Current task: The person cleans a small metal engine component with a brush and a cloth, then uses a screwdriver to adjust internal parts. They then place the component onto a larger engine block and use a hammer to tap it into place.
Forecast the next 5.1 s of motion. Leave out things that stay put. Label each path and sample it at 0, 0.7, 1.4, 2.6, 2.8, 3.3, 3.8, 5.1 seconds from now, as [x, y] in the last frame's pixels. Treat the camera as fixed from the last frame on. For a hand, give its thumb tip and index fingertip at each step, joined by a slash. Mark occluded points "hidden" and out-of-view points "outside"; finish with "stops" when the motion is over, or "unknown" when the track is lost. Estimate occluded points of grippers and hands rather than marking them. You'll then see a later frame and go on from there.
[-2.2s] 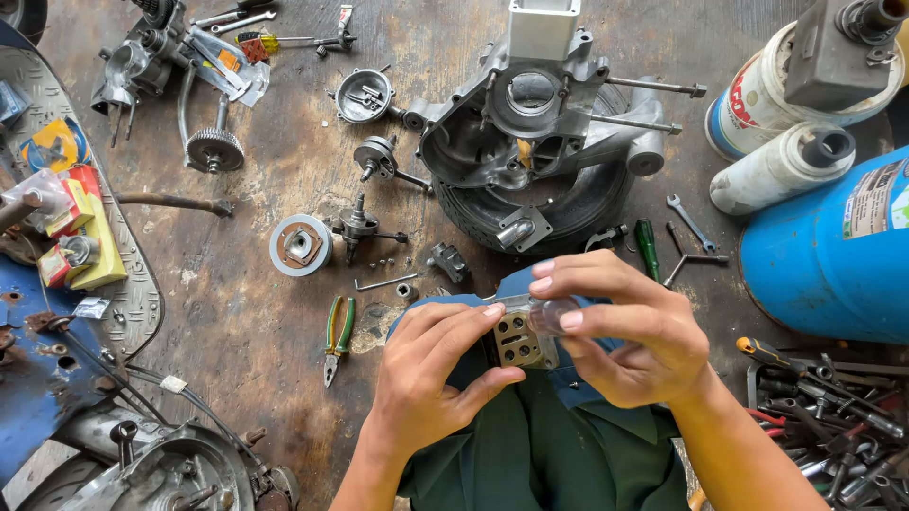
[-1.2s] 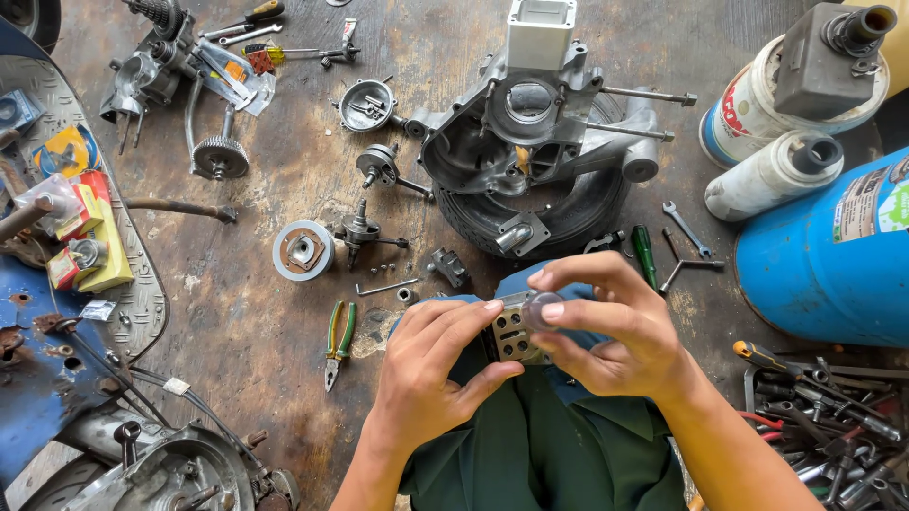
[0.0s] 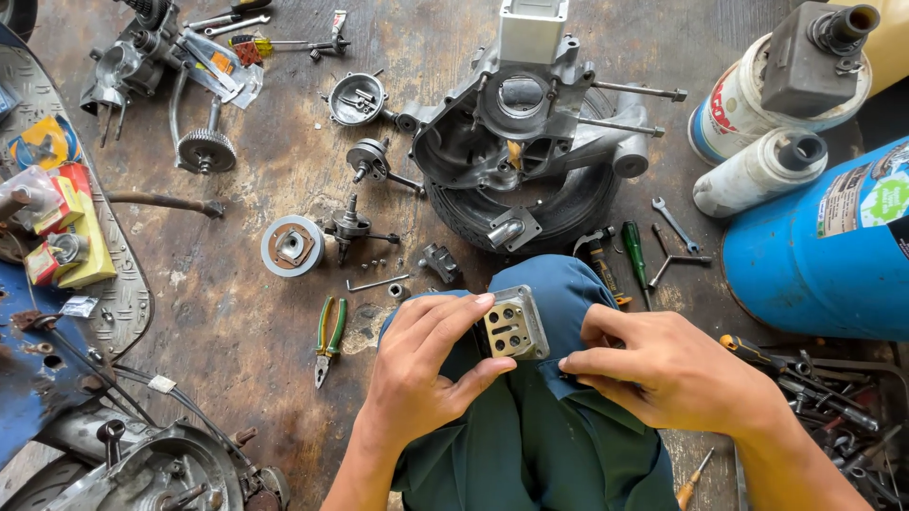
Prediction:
screwdriver with translucent handle: [602, 343] [606, 344] hidden [584, 316] [570, 319] [569, 326] [562, 326] [573, 334]
right hand: [586, 382]/[570, 366] [574, 355]/[566, 338] [544, 347]/[535, 332] [592, 333]/[538, 290] [564, 338]/[566, 296] [556, 345]/[565, 307] [570, 363]/[589, 324] [557, 363]/[610, 336]

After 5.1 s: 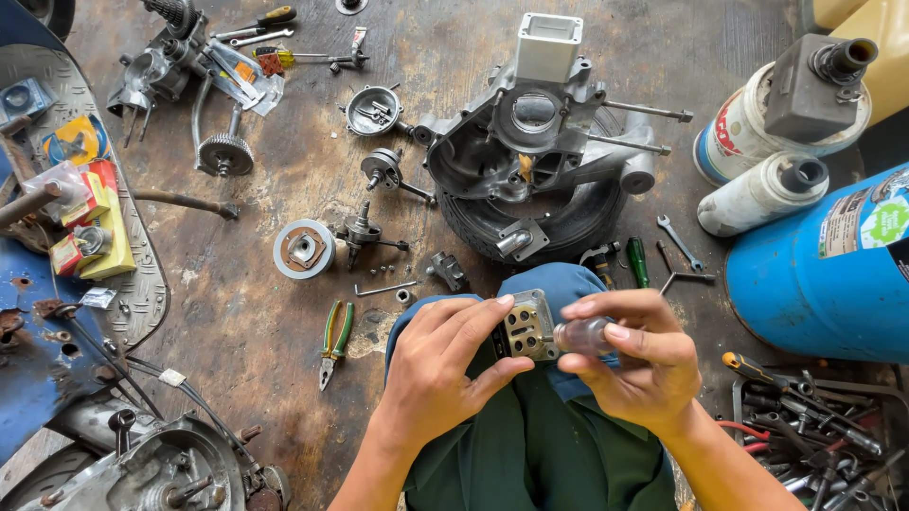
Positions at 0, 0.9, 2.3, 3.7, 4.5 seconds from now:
screwdriver with translucent handle: [582, 336] [583, 335] [586, 304] [578, 302] [577, 304]
right hand: [566, 365]/[620, 338] [591, 356]/[617, 334] [586, 332]/[628, 302] [573, 326]/[605, 304] [573, 325]/[567, 271]

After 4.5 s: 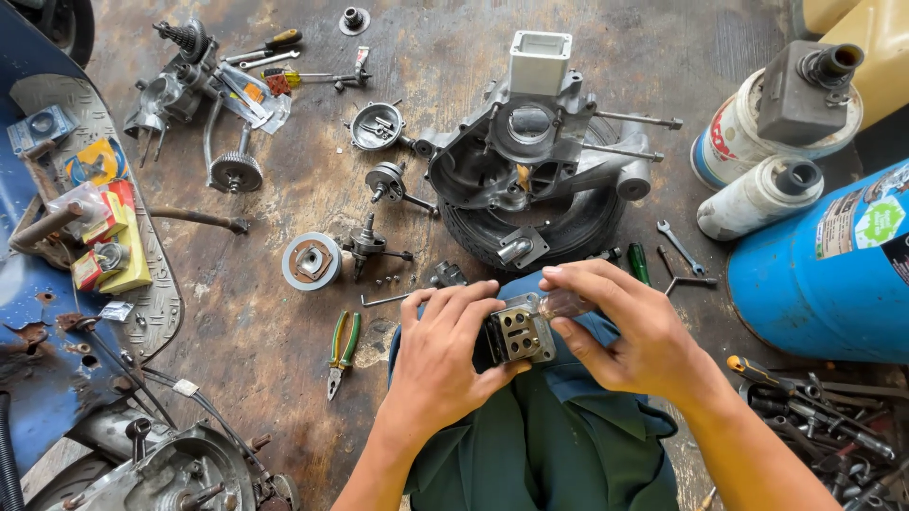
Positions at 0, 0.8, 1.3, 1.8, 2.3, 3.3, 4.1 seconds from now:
metal reed valve block with brass plates: [517, 332] [496, 329] [499, 332] [503, 341] [478, 335] [476, 329] [473, 341]
screwdriver with translucent handle: [564, 304] [582, 305] [586, 308] [582, 311] [566, 338] [555, 315] [590, 406]
left hand: [522, 364]/[500, 305] [501, 365]/[506, 295] [504, 370]/[509, 296] [518, 372]/[513, 299] [469, 353]/[479, 304] [450, 304]/[465, 307] [456, 334]/[454, 289]
right hand: [562, 325]/[553, 273] [574, 323]/[564, 290] [581, 327]/[570, 293] [581, 330]/[564, 299] [545, 347]/[543, 315] [552, 338]/[553, 310] [535, 383]/[539, 356]

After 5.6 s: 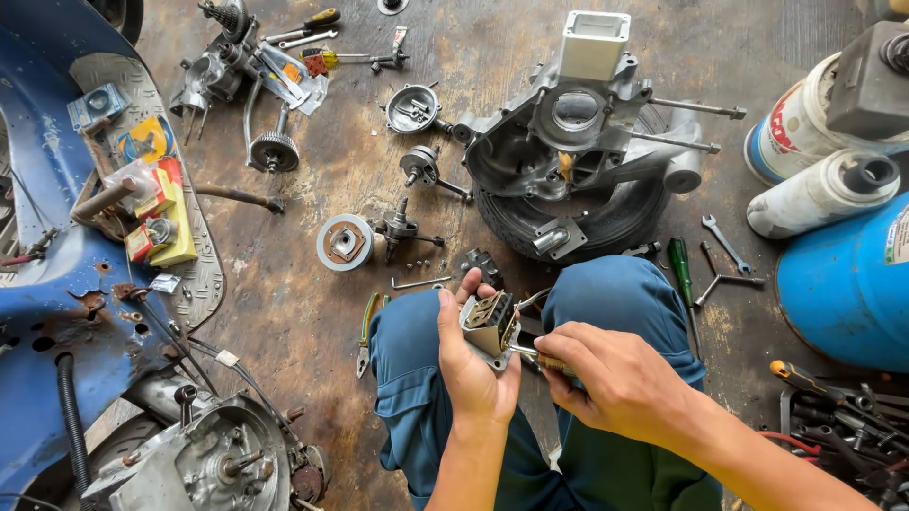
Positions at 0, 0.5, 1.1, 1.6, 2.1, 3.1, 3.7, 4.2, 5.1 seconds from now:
metal reed valve block with brass plates: [490, 325] [490, 328] [499, 332] [499, 329] [500, 333] [541, 428] [554, 429] [553, 426] [556, 411]
screwdriver with translucent handle: [551, 362] [540, 360] [544, 371] [547, 367] [549, 360] [638, 383] [635, 380] [631, 379] [644, 380]
left hand: [440, 298]/[472, 274] [444, 301]/[473, 280] [465, 311]/[481, 284] [467, 313]/[480, 289] [462, 309]/[482, 274] [549, 478]/[500, 428] [582, 455]/[519, 453] [588, 442]/[530, 453] [588, 437]/[530, 441]
right hand: [551, 374]/[542, 343] [550, 373]/[534, 348] [534, 368]/[536, 360] [534, 370]/[536, 364] [548, 367]/[549, 362] [589, 431]/[622, 381] [597, 424]/[620, 381] [598, 417]/[617, 380] [602, 414]/[630, 383]

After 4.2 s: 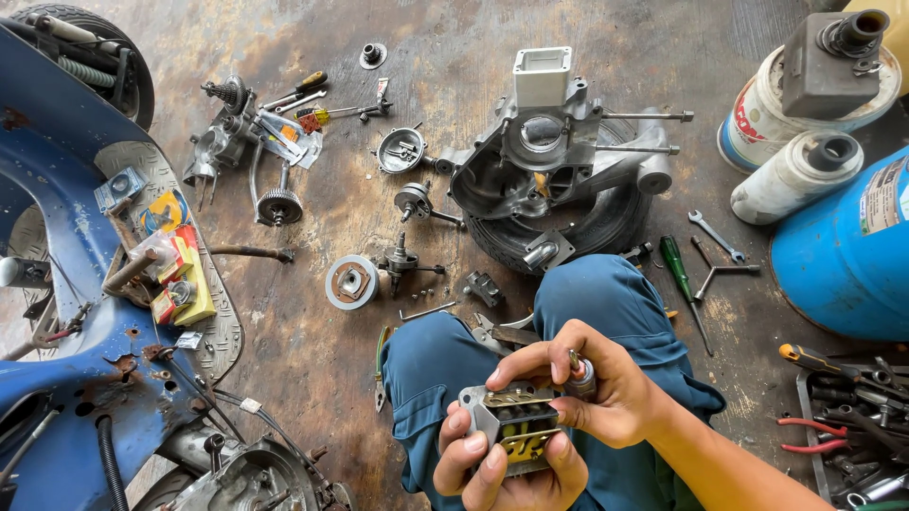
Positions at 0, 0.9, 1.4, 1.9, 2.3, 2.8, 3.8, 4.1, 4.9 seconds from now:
metal reed valve block with brass plates: [516, 427] [516, 412] [512, 394] [495, 375] [477, 358] [469, 356] [470, 367] stops
screwdriver with translucent handle: [578, 373] [591, 373] [589, 374] [578, 369] [558, 372] [531, 373] [505, 374] [504, 377] [512, 380]
left hand: [553, 439]/[498, 455] [549, 433]/[494, 443] [549, 405]/[477, 414] [474, 400]/[468, 335] [432, 349]/[462, 319] [432, 337]/[450, 309] [439, 353]/[453, 346] [448, 359]/[460, 351] [454, 348]/[451, 353]
right hand: [552, 412]/[567, 377] [557, 410]/[578, 378] [551, 409]/[571, 373] [530, 430]/[559, 367] [547, 387]/[541, 362] [531, 385]/[515, 353] [523, 390]/[505, 354] [512, 381]/[510, 367] [506, 375]/[516, 380]

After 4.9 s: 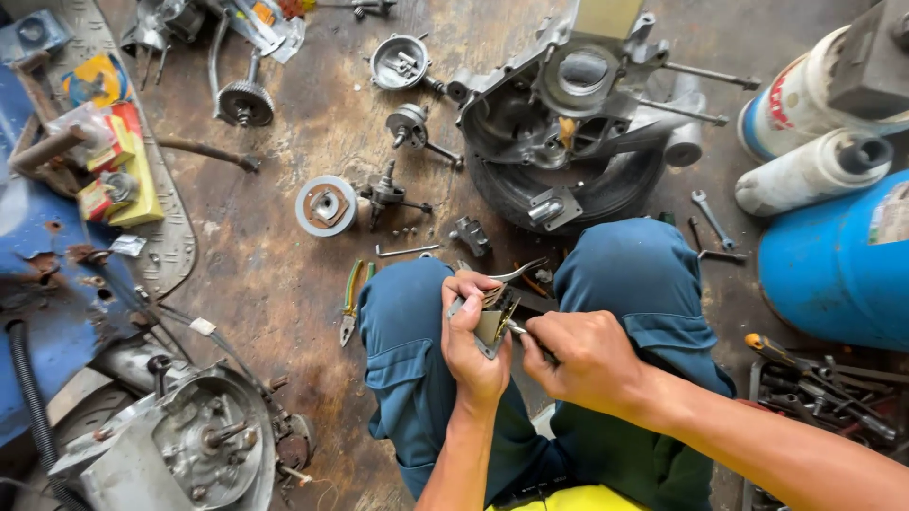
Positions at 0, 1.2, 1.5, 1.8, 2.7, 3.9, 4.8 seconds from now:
metal reed valve block with brass plates: [491, 318] [442, 287] [448, 278] [508, 258] [571, 259] [586, 261] [586, 262]
left hand: [476, 297]/[469, 301] [387, 269]/[423, 244] [393, 255]/[429, 235] [453, 217]/[503, 203] [579, 286]/[529, 197] [592, 282]/[545, 200] [594, 286]/[545, 202]
right hand: [526, 332]/[534, 339] [493, 326]/[495, 322] [485, 277]/[489, 273] [570, 298]/[576, 205] [622, 294]/[611, 211] [632, 300]/[618, 222] [633, 302]/[623, 227]

